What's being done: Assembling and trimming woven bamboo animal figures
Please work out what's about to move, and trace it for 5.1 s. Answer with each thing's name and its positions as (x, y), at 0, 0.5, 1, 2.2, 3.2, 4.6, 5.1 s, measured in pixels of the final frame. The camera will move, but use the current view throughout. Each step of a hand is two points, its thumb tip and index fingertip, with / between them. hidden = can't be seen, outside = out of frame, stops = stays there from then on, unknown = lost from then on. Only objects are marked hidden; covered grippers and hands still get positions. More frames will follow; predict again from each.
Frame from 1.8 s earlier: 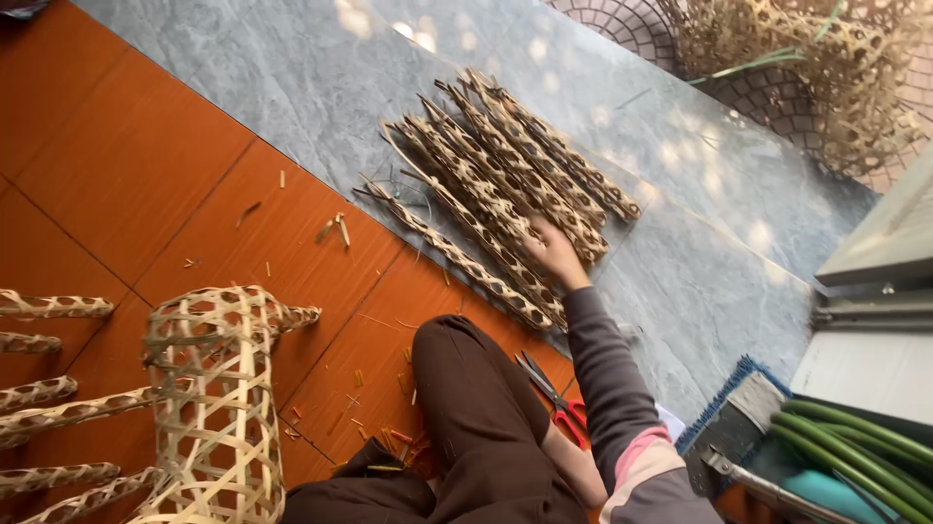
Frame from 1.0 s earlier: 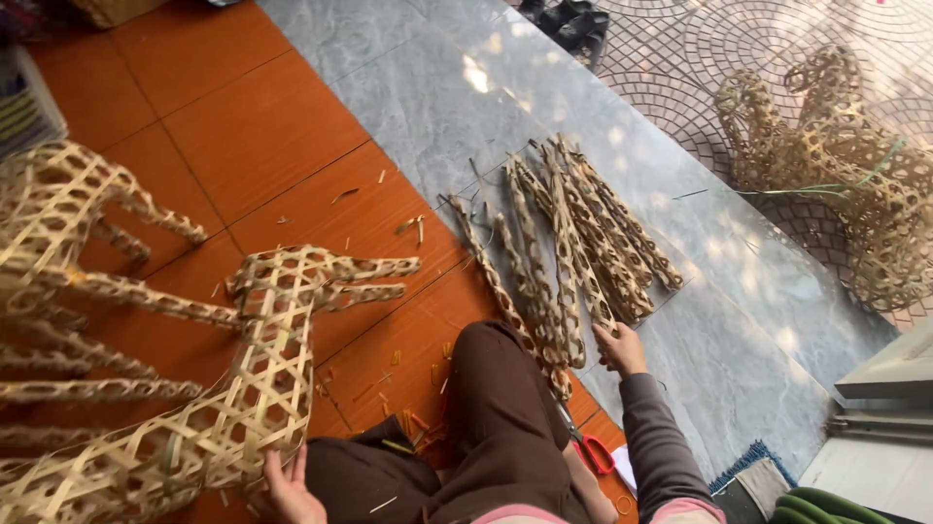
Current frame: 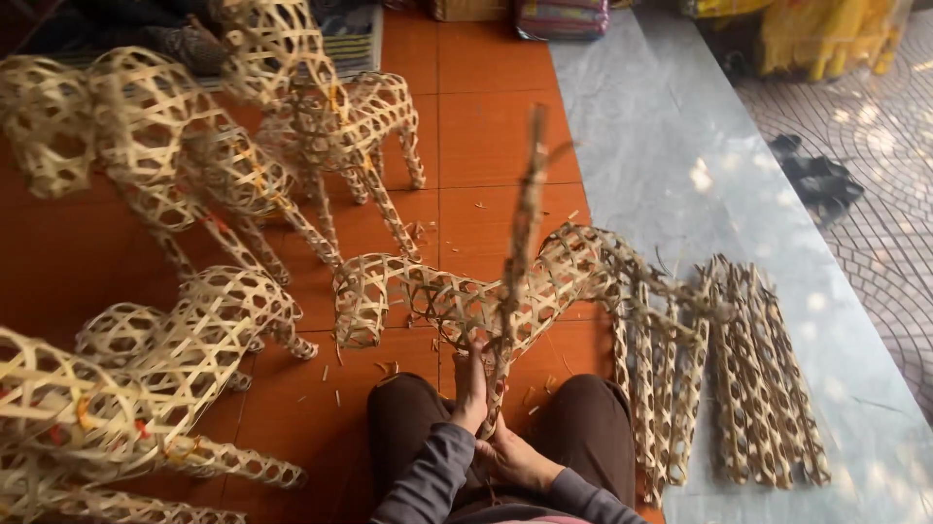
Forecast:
woven bamboo horse body: (510, 303) (496, 316) (437, 272) (466, 274) (461, 301) (409, 254) (414, 246)
woven bamboo leg tube: (515, 277) (512, 308) (623, 395) (674, 441) hidden (500, 383) (460, 313)
left hand: (476, 336)/(481, 351) (467, 353)/(461, 355) (426, 321)/(391, 310) (456, 347)/(409, 302) (460, 367)/(433, 367) (404, 324)/(357, 284) (415, 308)/(367, 270)
right hand: (472, 441)/(478, 409) (569, 221)/(523, 216) (512, 316)/(505, 304) (532, 326)/(514, 329) (482, 349)/(487, 348) (450, 324)/(459, 344) (445, 333)/(463, 311)

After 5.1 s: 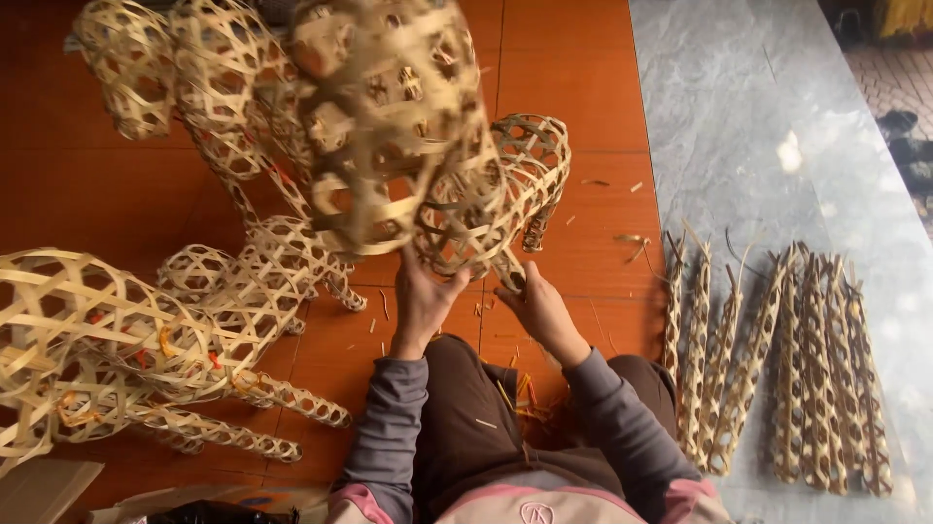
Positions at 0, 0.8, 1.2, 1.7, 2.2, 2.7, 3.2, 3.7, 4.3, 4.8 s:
woven bamboo horse body: (474, 204) (521, 231) (515, 238) (520, 237) (503, 234) (513, 215) (528, 270) (539, 272) (544, 274) (539, 282)
woven bamboo leg tube: (513, 277) (543, 285) (535, 289) (537, 323) (550, 324) (564, 336) (563, 367) (567, 375) (563, 376) (553, 390)
left hand: (471, 267)/(424, 225) (502, 285)/(491, 262) (490, 303)/(485, 292) (500, 305)/(499, 297) (493, 283)/(459, 255) (488, 243)/(482, 230) (492, 297)/(481, 300) (525, 291)/(516, 307) (530, 292)/(519, 308) (504, 300)/(503, 312)
right hand: (497, 295)/(517, 275) (526, 294)/(542, 291) (519, 298)/(528, 291) (514, 297)/(520, 291) (506, 304)/(523, 286) (503, 295)/(520, 283) (504, 312)/(521, 312) (527, 304)/(523, 305) (541, 364)/(533, 359) (548, 322)/(552, 313)

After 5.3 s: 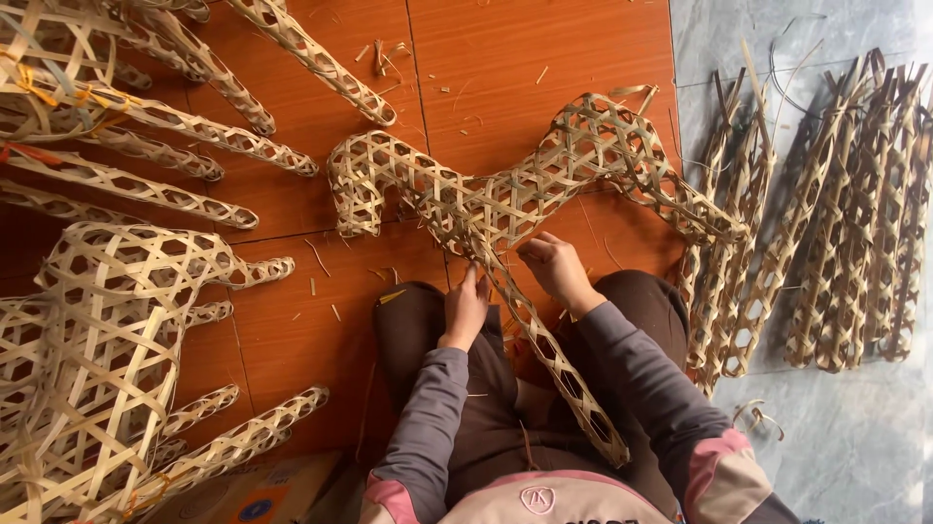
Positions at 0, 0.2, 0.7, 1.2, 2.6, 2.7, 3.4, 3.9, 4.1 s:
woven bamboo horse body: (513, 201) (509, 205) (514, 195) (515, 204) (521, 213) stops
woven bamboo leg tube: (548, 352) (546, 352) (551, 351) (551, 331) (530, 322) stops
left hand: (485, 278)/(481, 264) (480, 275)/(478, 263) (485, 275)/(484, 260) (484, 269)/(486, 266) (499, 257)/(493, 257) (496, 257)/(489, 255) (498, 265)/(491, 260) (490, 258)/(487, 256) (490, 251)/(484, 255)
right hand: (518, 256)/(516, 252) (514, 250)/(510, 247) (496, 249)/(494, 242) (507, 256)/(505, 247) (495, 255)/(499, 257) (500, 256)/(506, 261) (496, 250)/(501, 252) (498, 260)/(496, 257) (491, 257)/(477, 253)

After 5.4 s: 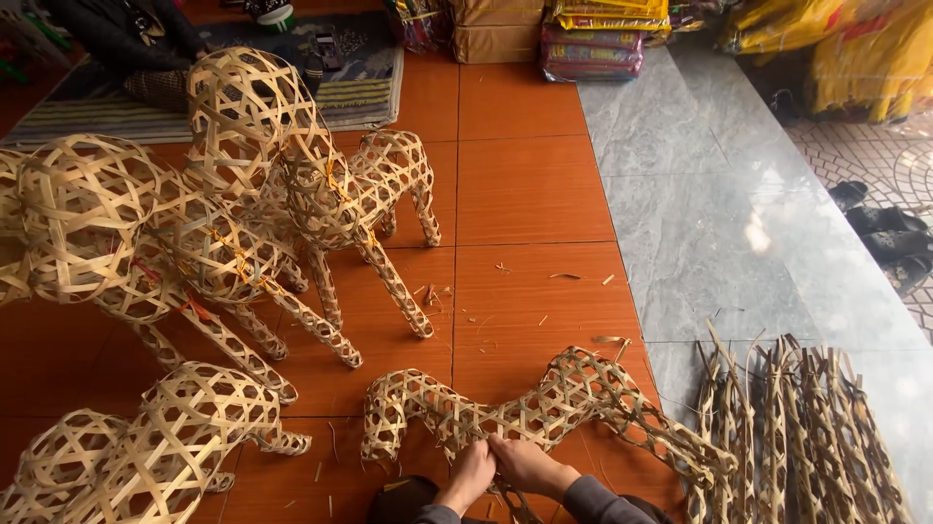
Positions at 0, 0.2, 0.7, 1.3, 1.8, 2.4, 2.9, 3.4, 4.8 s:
woven bamboo leg tube: (518, 505) (517, 505) (512, 498) (514, 497) (519, 507) outside outside stops
left hand: (496, 448)/(501, 464) (498, 443)/(496, 460) (502, 459)/(495, 458) (495, 454)/(488, 453) (490, 453)/(500, 438) (484, 473)/(488, 473) outside outside outside
right hand: (491, 457)/(494, 456) (493, 463)/(493, 455) (490, 451)/(484, 445) (492, 449)/(497, 452) (501, 450)/(494, 449) (497, 448)/(491, 435) outside outside (628, 513)/(631, 520)

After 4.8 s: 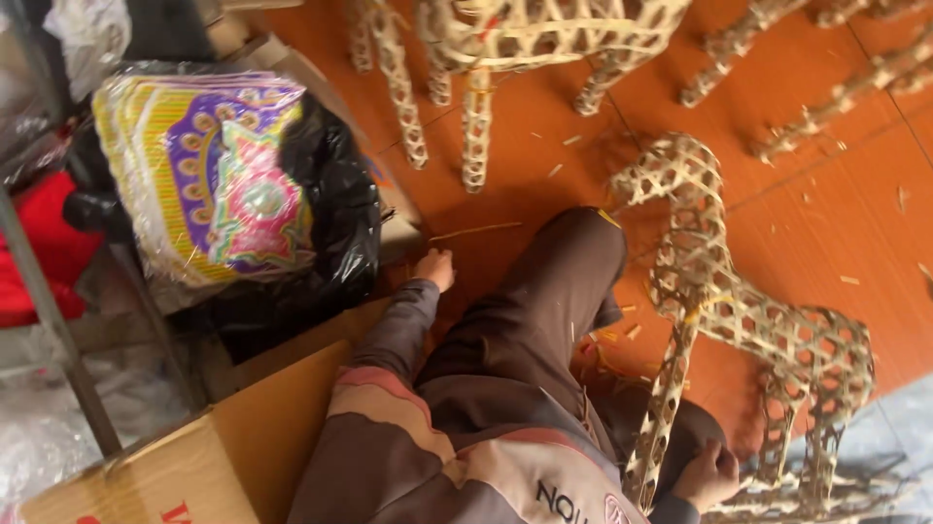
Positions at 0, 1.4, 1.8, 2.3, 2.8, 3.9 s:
yellow tie strip: (475, 230) hidden (544, 199) (607, 277) (768, 483) (854, 364)
left hand: (455, 271)/(448, 259) (509, 255)/(513, 237) (538, 229)/(539, 211) (619, 242)/(629, 234) (611, 348)/(640, 333) (597, 263)/(608, 248)
right hand: (717, 438)/(710, 440) (679, 355)/(695, 337) (617, 296)/(628, 288) (789, 377)/(747, 358) outside (843, 348)/(818, 333)

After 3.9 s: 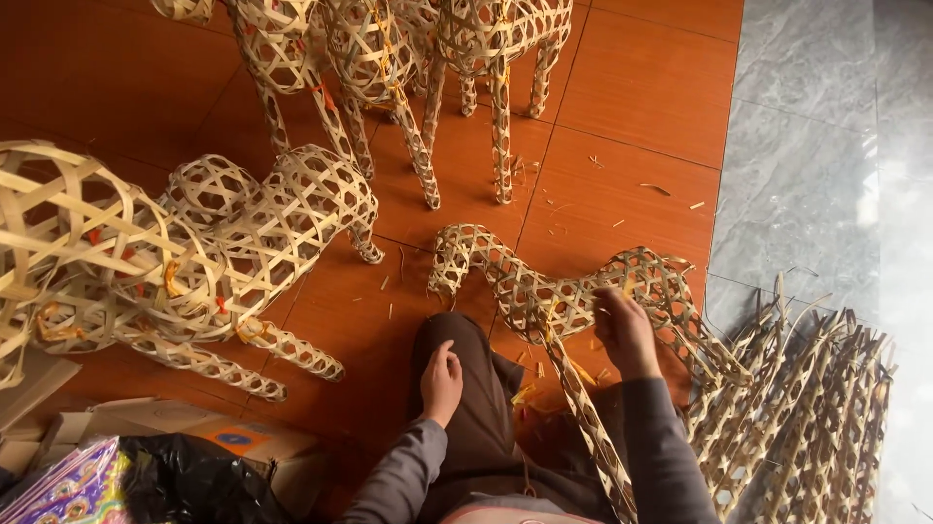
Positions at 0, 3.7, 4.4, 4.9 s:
left hand: (455, 356)/(453, 340) (439, 346)/(445, 332) stops
right hand: (611, 288)/(595, 291) (542, 387)/(557, 367) (543, 384)/(557, 369) unknown

